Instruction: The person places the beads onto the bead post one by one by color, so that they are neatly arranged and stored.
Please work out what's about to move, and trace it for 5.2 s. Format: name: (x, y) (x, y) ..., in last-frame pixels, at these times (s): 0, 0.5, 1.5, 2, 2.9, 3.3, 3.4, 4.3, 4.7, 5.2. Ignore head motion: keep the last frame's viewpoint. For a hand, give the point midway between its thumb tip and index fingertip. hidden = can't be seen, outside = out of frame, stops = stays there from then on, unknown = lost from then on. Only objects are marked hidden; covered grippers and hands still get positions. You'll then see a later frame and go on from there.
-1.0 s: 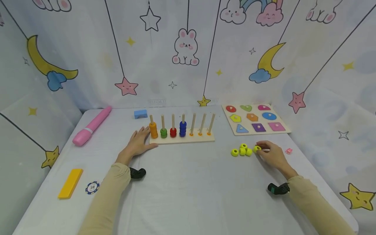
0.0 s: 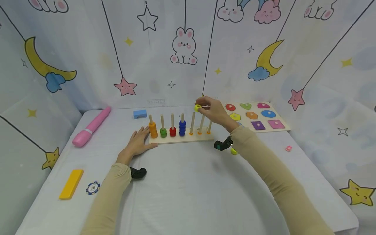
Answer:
yellow bead: (197, 108) (189, 132) stops
yellow bead: (248, 150) (248, 150) (248, 150) (248, 150) (249, 152) (249, 152) (249, 152) (240, 129) (216, 104) (195, 111)
right hand: (198, 106) (193, 108) (219, 105) (244, 122) (248, 149) (248, 152) (248, 152) (240, 128) (215, 104) (193, 111)

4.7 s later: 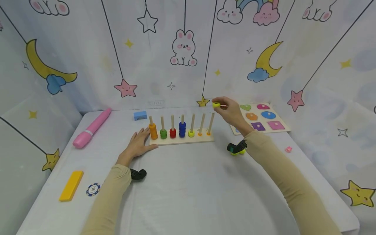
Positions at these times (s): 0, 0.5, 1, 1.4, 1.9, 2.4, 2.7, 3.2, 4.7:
yellow bead: (216, 105) (195, 112) (194, 112) (191, 131) stops
yellow bead: (242, 152) (242, 152) (242, 152) (242, 152) (242, 152) (242, 152) (242, 152) (242, 152) (223, 110)
right hand: (215, 105) (193, 112) (192, 112) (193, 111) (210, 105) (238, 118) (245, 131) (245, 143) (223, 109)

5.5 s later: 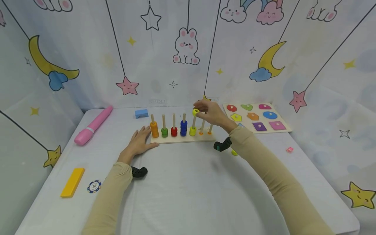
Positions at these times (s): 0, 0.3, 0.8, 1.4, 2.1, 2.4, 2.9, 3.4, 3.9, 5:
yellow bead: (196, 112) (193, 127) stops
yellow bead: (240, 142) (240, 142) (240, 142) (240, 142) (234, 142) (234, 137) (228, 110) (200, 107) (195, 113) (194, 123)
right hand: (196, 110) (199, 107) (224, 108) (235, 132) (233, 141) (233, 136) (227, 110) (200, 106) (195, 110) (229, 118)

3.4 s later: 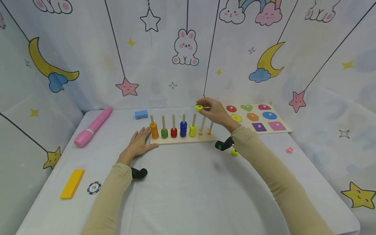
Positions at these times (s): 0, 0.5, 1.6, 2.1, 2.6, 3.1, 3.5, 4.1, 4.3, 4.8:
yellow bead: (199, 108) (195, 114) (193, 123) stops
yellow bead: (235, 152) (235, 152) (235, 152) (235, 152) (235, 152) (234, 150) (232, 137) (219, 107) (208, 105) (195, 112)
right hand: (200, 107) (195, 111) (228, 119) (237, 141) (238, 152) (234, 151) (233, 136) (220, 105) (210, 104) (195, 111)

